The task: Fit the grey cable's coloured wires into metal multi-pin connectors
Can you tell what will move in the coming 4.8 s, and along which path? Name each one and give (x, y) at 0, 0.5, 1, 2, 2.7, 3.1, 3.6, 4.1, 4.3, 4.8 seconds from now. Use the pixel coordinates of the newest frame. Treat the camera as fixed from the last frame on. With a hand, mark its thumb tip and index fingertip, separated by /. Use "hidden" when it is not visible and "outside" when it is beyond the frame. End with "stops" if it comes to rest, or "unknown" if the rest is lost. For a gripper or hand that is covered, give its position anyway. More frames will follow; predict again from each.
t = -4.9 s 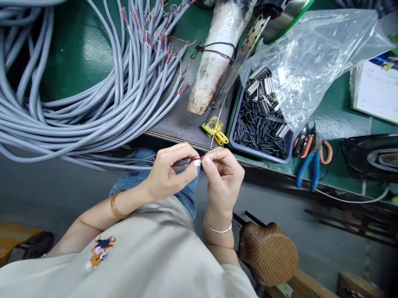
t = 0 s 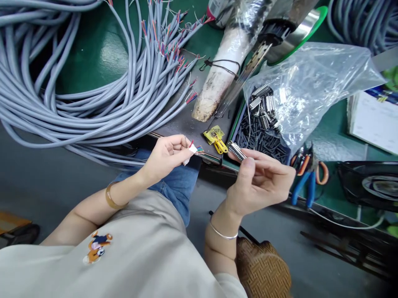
grey cable with coloured wire ends: (194, 150) (193, 145) (192, 145) (193, 146) (193, 135) stops
metal multi-pin connector: (237, 151) (208, 154) (207, 147) (212, 144) (204, 132) (205, 131) (207, 131) (206, 131) (206, 131) (209, 134)
thin silver solder wire: (248, 118) (238, 122) (230, 121) (233, 121) (229, 118) (227, 120) stops
left hand: (202, 152)/(188, 154) (200, 145)/(189, 149) (201, 147)/(187, 150) (202, 147)/(190, 150) (204, 135)/(192, 140) (202, 133)/(193, 138) (202, 132)/(195, 137) (201, 136)/(195, 141) (200, 136)/(194, 141) (202, 133)/(196, 139)
right hand: (248, 156)/(253, 163) (210, 161)/(214, 162) (203, 155)/(211, 148) (216, 154)/(217, 156) (207, 152)/(207, 156) (209, 150)/(209, 155) (208, 149)/(209, 152) (209, 148)/(209, 153) (210, 148)/(211, 153) (210, 145)/(211, 148)

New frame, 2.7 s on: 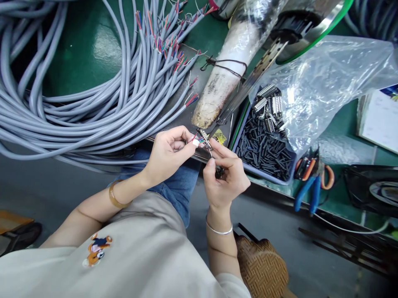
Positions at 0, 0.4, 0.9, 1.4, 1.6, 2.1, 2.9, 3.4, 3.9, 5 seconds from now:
right hand: (208, 159)/(208, 164) (209, 157)/(209, 164) (208, 157)/(209, 161) (209, 156)/(210, 162) (210, 155)/(212, 162) (210, 152)/(211, 157) stops

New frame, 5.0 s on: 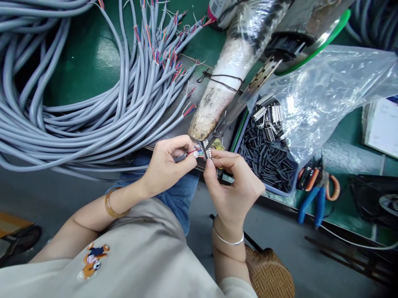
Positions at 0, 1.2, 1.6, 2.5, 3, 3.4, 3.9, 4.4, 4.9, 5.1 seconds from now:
metal multi-pin connector: (206, 150) (204, 150) (209, 152) (207, 150) (209, 152) (205, 157) (204, 165) (208, 155) (209, 151) (209, 151)
left hand: (198, 156)/(191, 161) (197, 158)/(189, 161) (199, 156)/(191, 161) (199, 157)/(191, 161) (200, 156)/(192, 161) (201, 162)/(194, 167) (200, 169)/(192, 170) (199, 161)/(193, 166) (201, 157)/(193, 162) (202, 157)/(194, 161)

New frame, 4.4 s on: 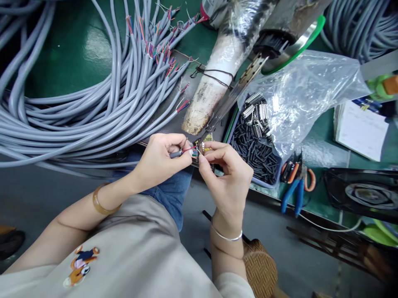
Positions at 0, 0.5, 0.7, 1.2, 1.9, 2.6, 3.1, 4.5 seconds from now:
metal multi-pin connector: (201, 150) (202, 145) (202, 145) (201, 148) (202, 145) (201, 148) (198, 161) (200, 150)
thin silver solder wire: hidden hidden hidden hidden hidden hidden (221, 140) (216, 133)
left hand: (193, 156)/(187, 160) (195, 151)/(187, 156) (195, 151)/(188, 155) (193, 155)/(187, 154) (194, 149)/(187, 149) (196, 155)/(188, 152) (196, 160)/(185, 158) (194, 149)/(188, 154)
right hand: (201, 157)/(201, 164) (202, 152)/(204, 160) (202, 151)/(205, 160) (202, 156)/(204, 165) (200, 150)/(205, 159) (200, 155)/(204, 163) (235, 167)/(246, 158) (203, 153)/(203, 159)

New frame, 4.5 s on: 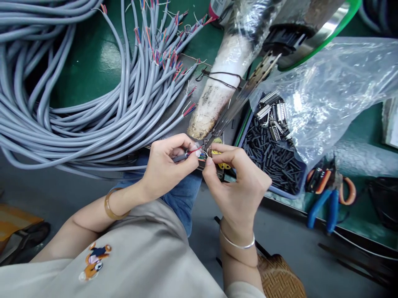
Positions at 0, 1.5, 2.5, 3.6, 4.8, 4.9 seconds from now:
grey cable with coloured wire ends: (185, 156) (187, 169) stops
metal multi-pin connector: (206, 155) (207, 173) (200, 166) (204, 169) (200, 170) (198, 165)
thin silver solder wire: (223, 137) (231, 144) (230, 139) (233, 137) (233, 142) (231, 140)
left hand: (199, 154)/(193, 159) (195, 178)/(189, 169) (193, 182)/(190, 179) (193, 183)/(188, 178) (198, 179)/(184, 172) (197, 177)/(185, 172)
right hand: (209, 158)/(209, 165) (204, 180)/(205, 188) (206, 179)/(207, 183) (207, 184)/(210, 193) (206, 176)/(205, 186) (206, 175)/(204, 184)

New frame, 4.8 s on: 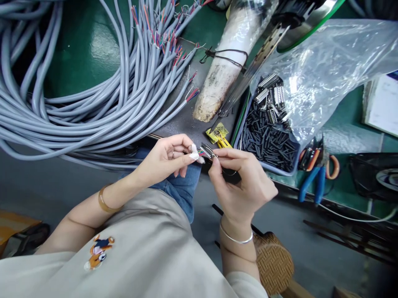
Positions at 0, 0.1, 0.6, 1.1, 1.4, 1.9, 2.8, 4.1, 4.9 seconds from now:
grey cable with coloured wire ends: (193, 153) (193, 152) (191, 149) (182, 154) (185, 150) (190, 139) stops
metal multi-pin connector: (208, 152) (206, 148) (203, 143) (197, 149) (199, 146) (207, 133) stops
thin silver solder wire: (239, 122) (237, 121) (236, 119) (231, 125) (228, 129) (236, 117) (230, 118) (226, 123) (225, 123)
left hand: (208, 159)/(192, 156) (206, 158)/(193, 156) (198, 156)/(193, 150) (183, 161)/(180, 159) (198, 157)/(186, 154) (201, 140)/(193, 143) (204, 136)/(199, 141) (202, 141)/(198, 144) (201, 138)/(202, 142)
right hand: (213, 158)/(213, 166) (212, 158)/(212, 165) (208, 157)/(210, 163) (199, 164)/(201, 171) (203, 160)/(206, 163) (210, 150)/(213, 159) (211, 144)/(214, 151) (210, 145)/(213, 152) (209, 141)/(212, 145)

